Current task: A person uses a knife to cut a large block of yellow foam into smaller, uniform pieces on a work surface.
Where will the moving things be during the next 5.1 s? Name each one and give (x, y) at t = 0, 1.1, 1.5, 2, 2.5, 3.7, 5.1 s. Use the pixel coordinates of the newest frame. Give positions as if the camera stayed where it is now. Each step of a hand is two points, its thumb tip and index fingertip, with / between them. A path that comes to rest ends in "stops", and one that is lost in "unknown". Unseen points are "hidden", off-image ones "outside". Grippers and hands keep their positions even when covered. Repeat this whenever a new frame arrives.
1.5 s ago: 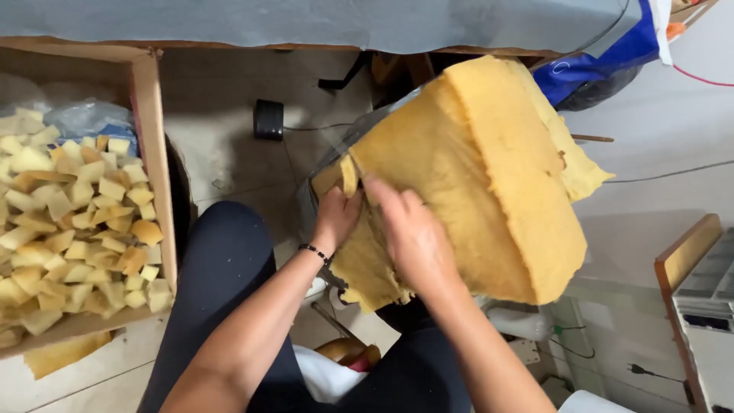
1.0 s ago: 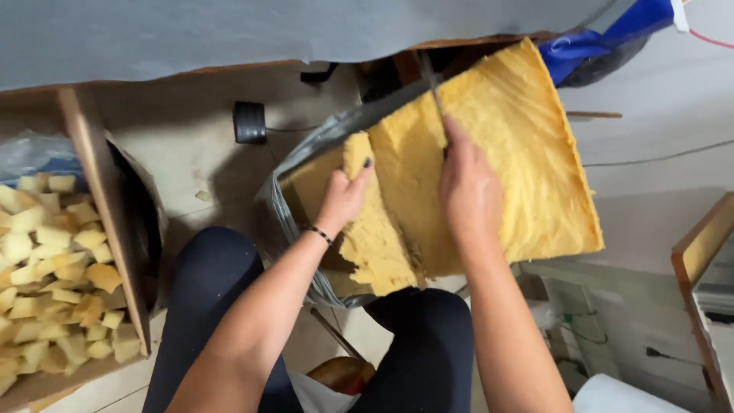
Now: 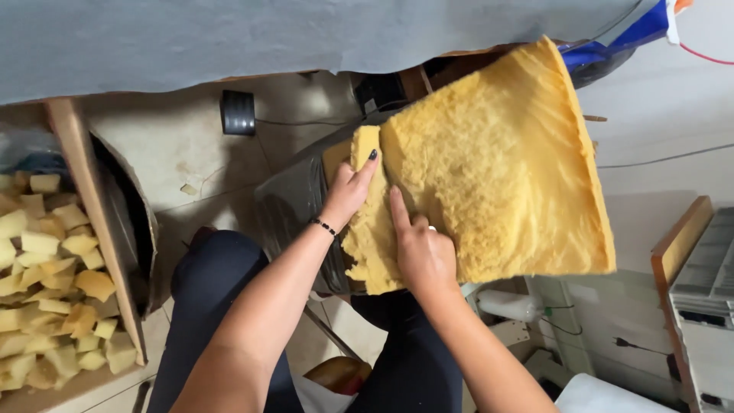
large yellow foam block: (487, 172) (508, 194) (505, 196) (495, 225) (517, 161) (489, 169) (487, 176)
knife: (389, 181) (405, 160) (391, 175) (396, 283) (411, 273) (406, 280) (416, 239)
ragged yellow foam slice: (369, 218) (380, 229) (370, 217) (370, 223) (396, 185) (371, 174) (367, 180)
left hand: (376, 158)/(377, 177) (377, 166)/(383, 177) (372, 155)/(373, 178) (374, 154)/(357, 179) (427, 231)/(377, 202) (365, 207)/(359, 203) (372, 228)/(375, 228)
right hand: (411, 236)/(396, 192) (419, 206)/(412, 169) (402, 230)/(394, 186) (414, 347)/(402, 296) (424, 326)/(415, 278) (413, 328)/(412, 294) (423, 283)/(418, 252)

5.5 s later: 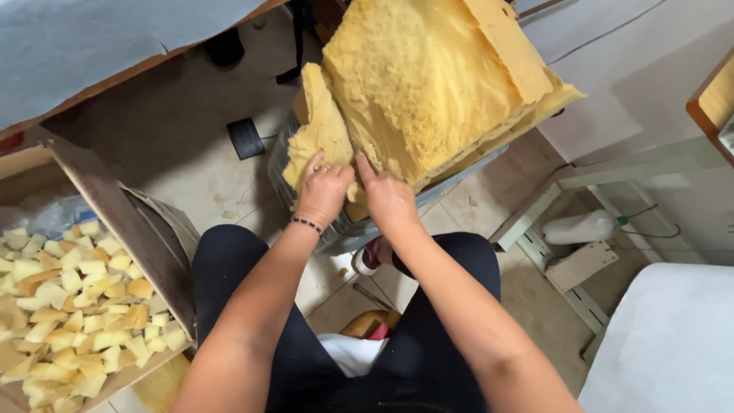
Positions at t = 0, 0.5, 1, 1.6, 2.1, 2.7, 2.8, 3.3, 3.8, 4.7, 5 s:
large yellow foam block: (430, 86) (453, 103) (447, 94) (439, 103) (438, 89) (436, 91) (434, 88) (436, 91) (429, 85) (458, 76) (450, 72)
knife: (354, 149) (388, 231) (371, 160) (375, 221) (390, 215) (385, 189) (380, 181) (374, 170) (369, 180) (367, 116) (354, 98)
ragged yellow foam slice: (319, 132) (340, 143) (327, 145) (325, 139) (327, 130) (324, 129) (323, 129) (324, 129) (317, 122) stops
left hand: (345, 176)/(345, 179) (362, 179)/(361, 184) (350, 192)/(350, 190) (341, 170)/(343, 176) (370, 194)/(371, 187) (364, 176)/(363, 181) (363, 175)/(360, 181) (361, 177)/(361, 183) (345, 174)/(348, 178) (361, 175)/(367, 182) (352, 170)/(350, 179)
right hand: (372, 186)/(361, 158) (405, 274)/(392, 239) (379, 189)/(375, 165) (396, 269)/(384, 234) (405, 264)/(398, 231) (405, 233)/(394, 202) (396, 224)/(387, 190) (389, 212)/(380, 183) (375, 210)/(369, 186) (386, 151)/(380, 120) (385, 132)/(377, 113)

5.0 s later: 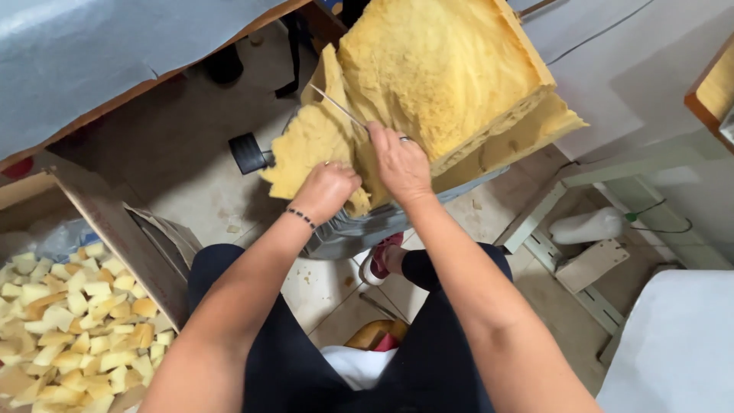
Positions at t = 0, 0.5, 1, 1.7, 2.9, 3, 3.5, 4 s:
large yellow foam block: (442, 80) (431, 84) (424, 102) (424, 102) (422, 117) (429, 113) (409, 99) (403, 97)
knife: (346, 112) (349, 128) (325, 138) (330, 164) (310, 159) (304, 146) (306, 160) (339, 214)
ragged yellow foam slice: (315, 135) (305, 159) (309, 210) (323, 215) (327, 219) (333, 220) (319, 211) (304, 203)
left hand: (351, 182)/(348, 192) (343, 206)/(347, 207) (310, 186)/(294, 172) (294, 160)/(291, 159) (306, 169)/(306, 169) (312, 169)/(310, 165) (305, 176)/(304, 170) (284, 156)/(277, 165)
right hand: (380, 144)/(371, 125) (371, 154)/(369, 140) (327, 175)/(320, 165) (352, 198)/(339, 159) (341, 191)/(318, 166) (328, 169)/(309, 147) (334, 186)/(315, 167) (356, 249)/(341, 221)

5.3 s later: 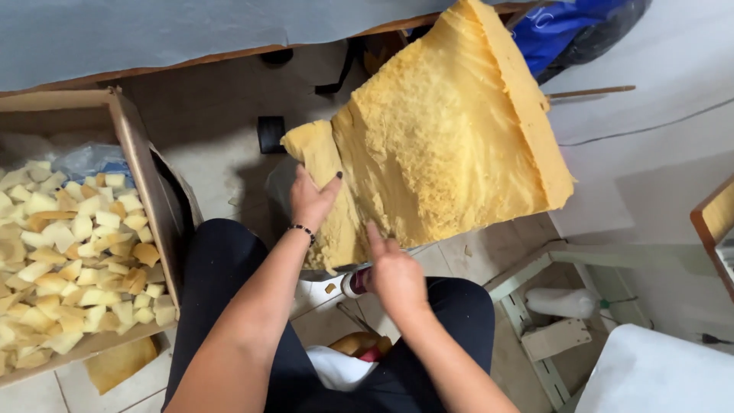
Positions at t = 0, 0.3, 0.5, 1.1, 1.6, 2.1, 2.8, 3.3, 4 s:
large yellow foam block: (453, 132) (469, 148) (469, 142) (458, 138) (477, 143) (480, 157) (481, 146) (474, 145) (487, 171)
knife: (366, 215) (367, 189) (371, 186) (358, 199) (390, 222) (373, 161) (397, 220) (359, 148) (386, 260)
ragged yellow foam slice: (329, 197) (343, 208) (344, 204) (338, 198) (357, 201) (354, 211) (355, 205) (343, 204) (349, 206)
left hand: (341, 176)/(305, 168) (353, 181)/(337, 187) (351, 183)/(340, 188) (343, 175)/(332, 175) (356, 182)/(346, 183) (357, 189)/(348, 187) (352, 184)/(345, 177) (348, 180)/(340, 178) (348, 185)/(339, 171)
right hand: (380, 266)/(373, 223) (388, 234)/(378, 203) (389, 227)/(379, 198) (375, 243)/(361, 207) (408, 268)/(396, 235) (384, 200)/(374, 167) (419, 274)/(408, 235) (370, 189)/(360, 158) (416, 313)/(396, 268)

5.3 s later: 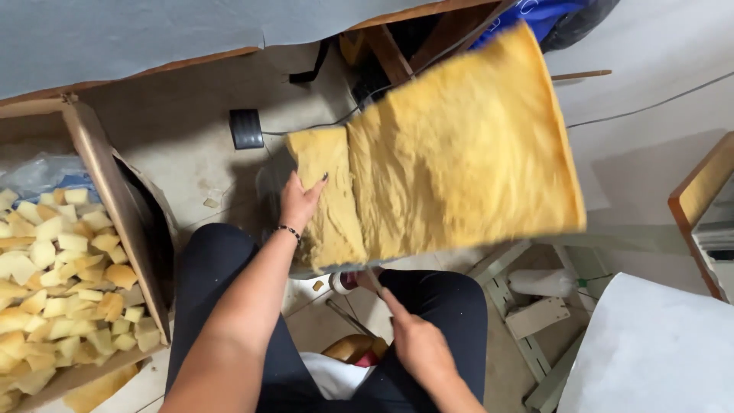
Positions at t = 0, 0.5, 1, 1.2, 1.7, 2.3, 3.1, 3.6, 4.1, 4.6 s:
large yellow foam block: (470, 155) (483, 141) (476, 144) (457, 136) (448, 138) (461, 138) (474, 124) (465, 134) (464, 144) (466, 137)
knife: (375, 282) (378, 157) (374, 145) (363, 147) (359, 146) (368, 140) (449, 201) (430, 210) (333, 257) (429, 218)
ragged yellow foam slice: (327, 197) (337, 213) (346, 237) (339, 243) (340, 255) (336, 247) (344, 174) (347, 137) (327, 117) (315, 128)
gray plastic bag: (272, 195) (272, 195) (272, 195) (272, 195) (272, 195) (272, 195) (272, 195) (272, 195) (328, 245) (386, 261)
left hand: (326, 178)/(308, 173) (365, 187)/(343, 183) (351, 229)/(340, 235) (341, 236)/(332, 248) (334, 264)/(312, 284) (329, 251)/(330, 246) (346, 166)/(299, 107) (393, 193)/(391, 192) (369, 170)/(365, 179) (347, 206)/(362, 180)
right hand: (395, 324)/(385, 289) (377, 194)/(377, 185) (374, 173)/(387, 173) (364, 174)/(376, 172) (368, 170)/(370, 171) (371, 164)/(382, 165) (413, 201)/(426, 205) (396, 211)/(413, 216) (332, 273)/(335, 266) (430, 238)/(426, 226)

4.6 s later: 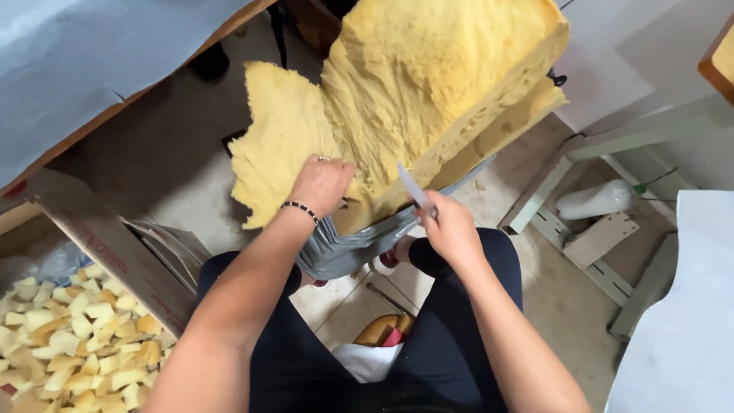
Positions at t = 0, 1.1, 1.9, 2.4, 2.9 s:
large yellow foam block: (436, 92) (451, 68) (463, 93) (455, 95) (477, 101)
knife: (415, 192) (371, 154) (371, 173) (384, 157) (428, 172)
ragged yellow foam slice: (281, 140) (291, 161) (315, 180) (326, 187) (321, 212)
left hand: (340, 202)/(344, 174) (350, 191)/(351, 192) (367, 201)/(367, 208) (370, 219)/(372, 224) (349, 264)/(355, 266)
right hand: (421, 212)/(416, 201) (384, 180)/(380, 166) (372, 191)/(385, 188) (377, 186)/(403, 182) (419, 193)/(441, 194)

